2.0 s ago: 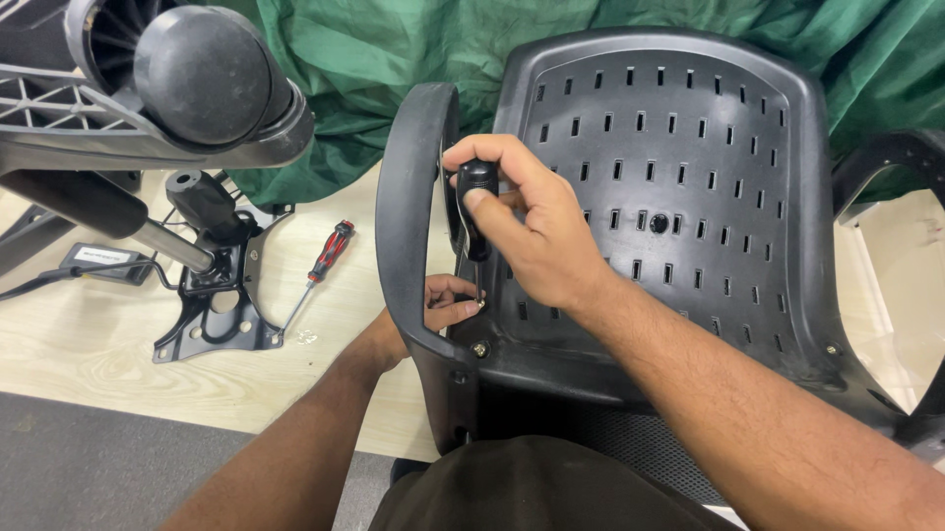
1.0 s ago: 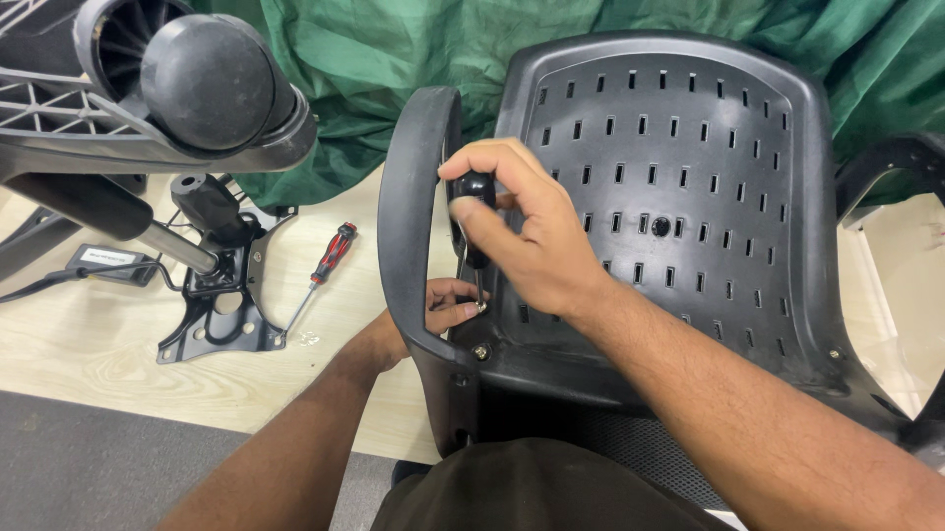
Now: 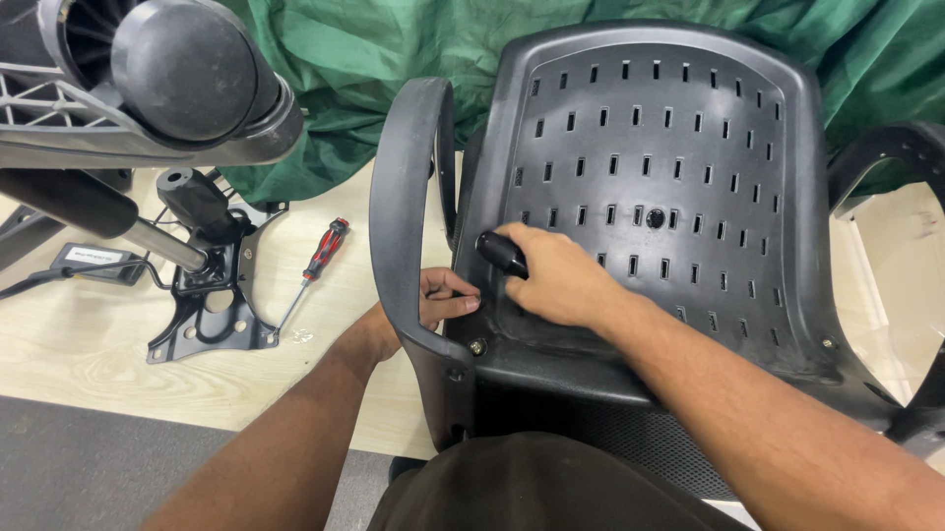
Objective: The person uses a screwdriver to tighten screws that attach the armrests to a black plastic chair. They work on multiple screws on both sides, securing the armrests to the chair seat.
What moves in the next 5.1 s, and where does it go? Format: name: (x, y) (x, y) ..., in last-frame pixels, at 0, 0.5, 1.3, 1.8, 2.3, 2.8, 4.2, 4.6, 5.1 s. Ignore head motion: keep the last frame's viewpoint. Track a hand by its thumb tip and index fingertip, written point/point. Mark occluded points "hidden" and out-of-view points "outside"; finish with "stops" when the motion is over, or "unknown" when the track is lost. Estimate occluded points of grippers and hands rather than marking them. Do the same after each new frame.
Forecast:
black-handled screwdriver: (509, 258) (478, 283) (478, 284) (479, 286) (496, 287) (463, 278) (510, 251) (555, 250) (568, 265)
small brass screw: (477, 299) hidden hidden hidden hidden hidden (357, 340) (481, 421) hidden
left hand: (478, 303)/(474, 301) (461, 294)/(465, 293) (461, 293)/(463, 290) (459, 293)/(465, 288) (459, 295)/(466, 291) (441, 269)/(445, 286) (387, 308)/(388, 320) (521, 407)/(502, 329) (532, 425)/(523, 339)
right hand: (507, 279)/(494, 230) (466, 309)/(482, 293) (468, 303)/(472, 288) (478, 304)/(476, 283) (507, 308)/(494, 282) (448, 290)/(441, 269) (508, 223)/(519, 178) (564, 231)/(586, 195) (581, 251)/(611, 205)

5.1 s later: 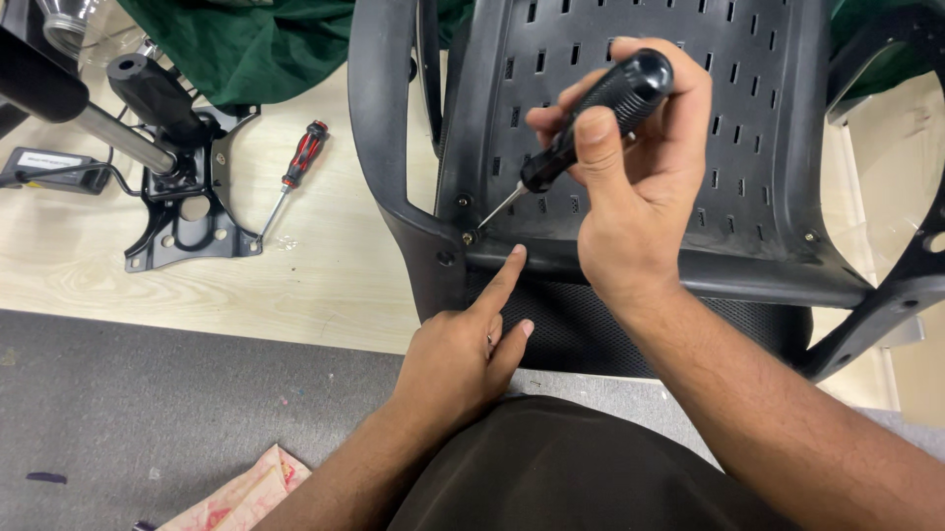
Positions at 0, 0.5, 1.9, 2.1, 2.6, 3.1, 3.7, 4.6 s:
black-handled screwdriver: (569, 148) (512, 162) (463, 176) (463, 180) (489, 160) (467, 163) (451, 163) (450, 156)
left hand: (525, 333)/(516, 249) (522, 329)/(519, 256) (414, 213)/(437, 233) (409, 202)/(444, 232) (408, 205)/(444, 228) stops
right hand: (584, 126)/(617, 76) (499, 159)/(527, 90) (453, 178)/(437, 111) (434, 183)/(430, 113) (481, 137)/(469, 78) (434, 162)/(431, 101) (434, 156)/(412, 107) (423, 137)/(407, 85)

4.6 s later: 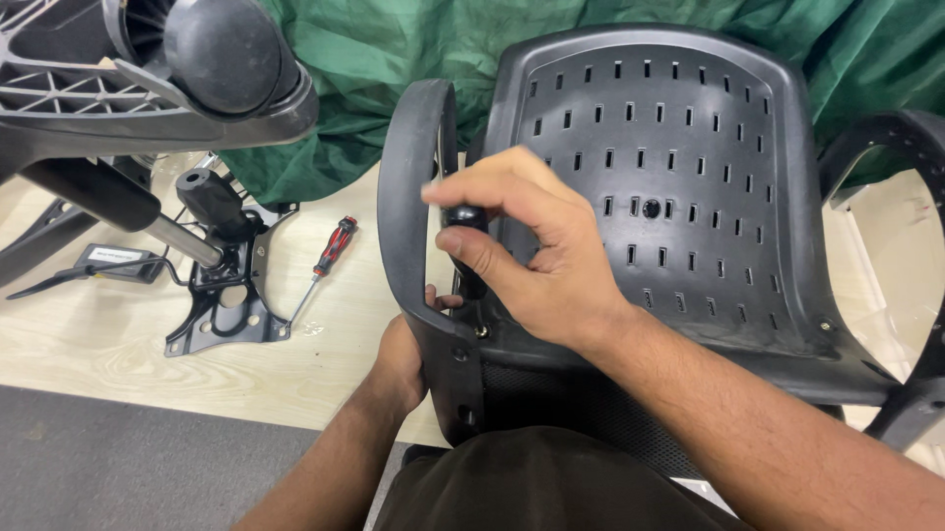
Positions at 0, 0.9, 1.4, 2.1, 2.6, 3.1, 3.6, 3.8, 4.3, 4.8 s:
black-handled screwdriver: (470, 254) (479, 256) (473, 253) (479, 253) (470, 250) (477, 254) (481, 250) (477, 244) (486, 250) (494, 249)
right hand: (448, 239)/(436, 201) (470, 228)/(449, 196) (453, 247)/(436, 211) (454, 241)/(445, 199) (459, 237)/(442, 197) (463, 228)/(451, 202) (461, 233)/(447, 198) (468, 225)/(453, 189) (475, 228)/(461, 191) (468, 224)/(463, 190)

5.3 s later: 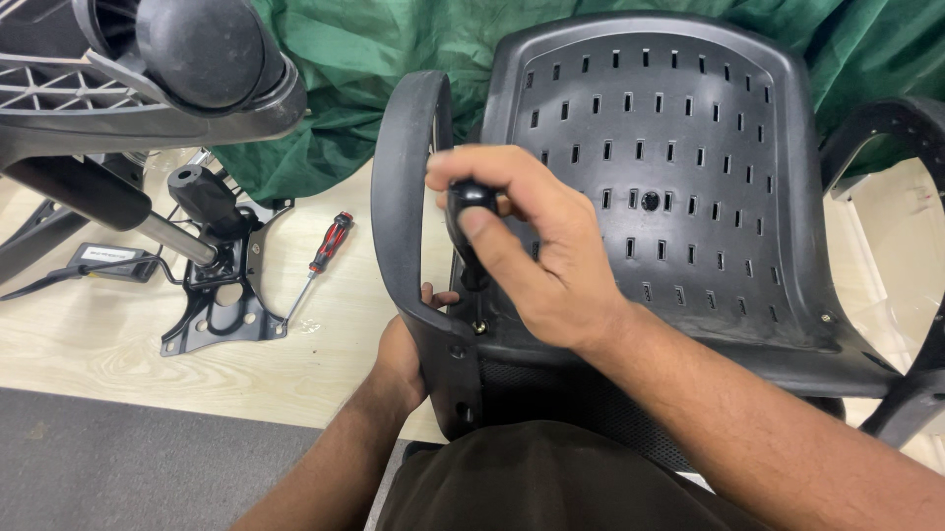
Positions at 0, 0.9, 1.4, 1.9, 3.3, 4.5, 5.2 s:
black-handled screwdriver: (474, 239) (480, 237) (467, 233) (445, 226) (413, 153) (398, 152) (399, 152)
small brass screw: hidden hidden hidden (415, 275) (412, 207) (404, 207) (404, 209)
left hand: (425, 285)/(456, 299) (462, 296)/(446, 288) (460, 292)/(450, 276) (476, 269)/(442, 288) (453, 171)/(448, 173) (441, 165)/(440, 170) (441, 165)/(443, 169)
right hand: (469, 227)/(446, 184) (468, 241)/(455, 178) (457, 244)/(449, 174) (477, 230)/(452, 167) (481, 330)/(491, 323) stops

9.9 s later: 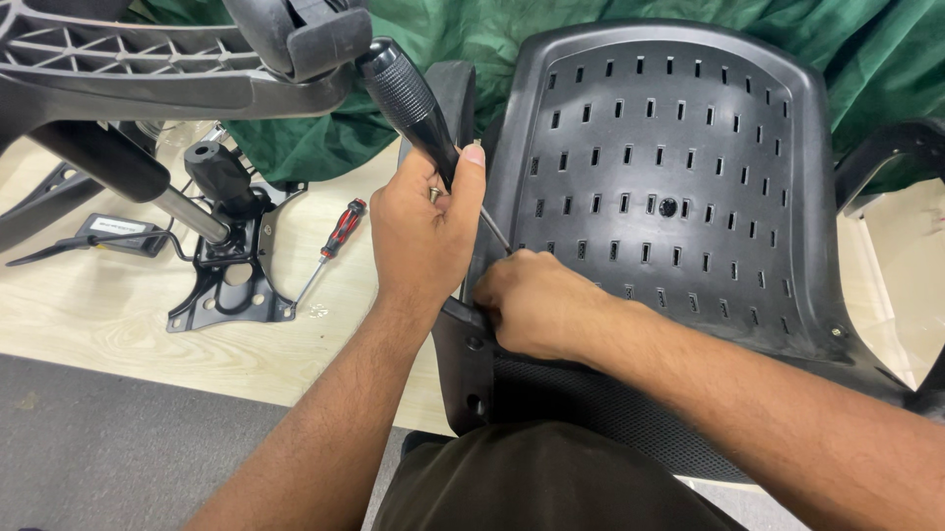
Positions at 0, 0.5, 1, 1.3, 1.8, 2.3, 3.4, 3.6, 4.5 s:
black-handled screwdriver: (433, 137) (434, 137) (431, 141) (432, 142) (429, 143) (429, 138) (458, 150) (527, 195) (587, 216)
left hand: (473, 152)/(467, 174) (475, 155)/(470, 172) (474, 157)/(466, 176) (475, 158)/(468, 177) (475, 160)/(469, 181) (474, 152)/(464, 176) (497, 177)/(476, 183) (532, 236)/(512, 192) (417, 279)/(480, 291)
right hand: (507, 319)/(496, 314) (511, 317)/(494, 313) (513, 319)/(508, 317) (501, 322)/(509, 318) (501, 329)/(498, 322) (503, 317)/(511, 309) (499, 262)/(514, 237) (505, 228)/(522, 149) (563, 222)/(638, 130)

